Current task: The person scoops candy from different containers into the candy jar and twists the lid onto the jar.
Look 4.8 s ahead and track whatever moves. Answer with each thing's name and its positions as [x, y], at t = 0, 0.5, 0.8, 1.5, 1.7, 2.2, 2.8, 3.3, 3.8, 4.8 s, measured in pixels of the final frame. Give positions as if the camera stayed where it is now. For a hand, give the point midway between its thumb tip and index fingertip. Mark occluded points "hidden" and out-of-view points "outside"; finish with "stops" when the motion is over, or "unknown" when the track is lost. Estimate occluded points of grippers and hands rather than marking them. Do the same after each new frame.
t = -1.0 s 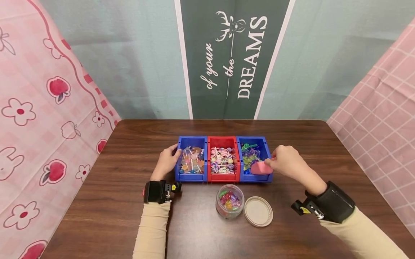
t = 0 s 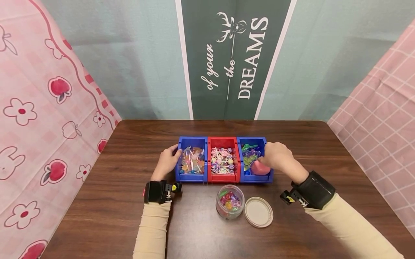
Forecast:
right hand: [268, 161] [269, 164] [270, 168] [274, 174] [274, 175] [271, 179] [272, 178] [274, 178] [275, 178] [278, 178]

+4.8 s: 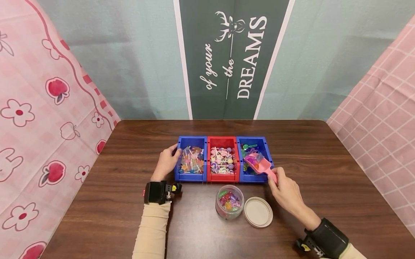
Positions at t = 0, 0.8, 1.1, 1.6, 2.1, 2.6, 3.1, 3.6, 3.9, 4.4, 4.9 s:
pink plastic scoop: [263, 165] [262, 170] [258, 185] [257, 195] [257, 195] [257, 194] [257, 193] [257, 193] [257, 193] [258, 192] [263, 185]
right hand: [277, 177] [280, 181] [277, 194] [277, 203] [277, 203] [277, 201] [276, 200] [275, 200] [275, 200] [276, 198] [281, 189]

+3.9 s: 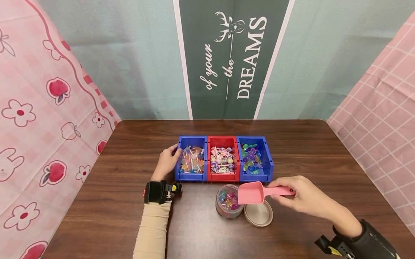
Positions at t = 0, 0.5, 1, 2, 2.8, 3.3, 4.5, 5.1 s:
pink plastic scoop: [257, 192] [258, 191] [263, 184] [266, 165] [260, 164] [260, 165] [261, 167] [258, 164]
right hand: [275, 199] [276, 197] [281, 188] [282, 163] [269, 158] [269, 160] [274, 172] [269, 176]

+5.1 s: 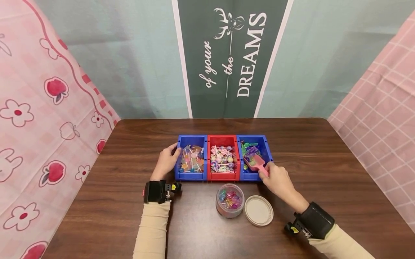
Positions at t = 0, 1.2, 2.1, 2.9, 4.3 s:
pink plastic scoop: [259, 163] [261, 164] [263, 162] [261, 159] [258, 188]
right hand: [270, 175] [274, 177] [277, 176] [276, 176] [281, 199]

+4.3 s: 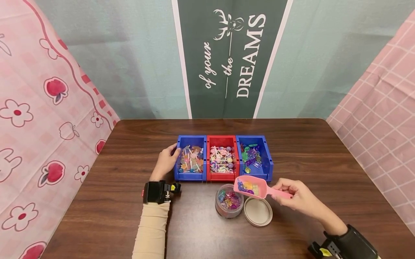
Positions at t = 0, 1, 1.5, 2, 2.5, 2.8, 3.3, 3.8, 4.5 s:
pink plastic scoop: [257, 189] [257, 193] [258, 191] [257, 190] [258, 190] [258, 190] [257, 192] [256, 192] [262, 170]
right hand: [280, 199] [278, 201] [277, 196] [277, 195] [277, 193] [277, 194] [277, 199] [276, 197] [280, 172]

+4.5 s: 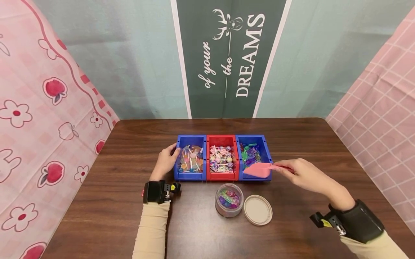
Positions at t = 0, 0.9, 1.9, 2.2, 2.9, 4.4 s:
pink plastic scoop: [262, 169] [258, 164] [251, 160] [251, 160] [251, 166] [254, 163]
right hand: [280, 171] [274, 159] [263, 157] [264, 158] [265, 166] [265, 169]

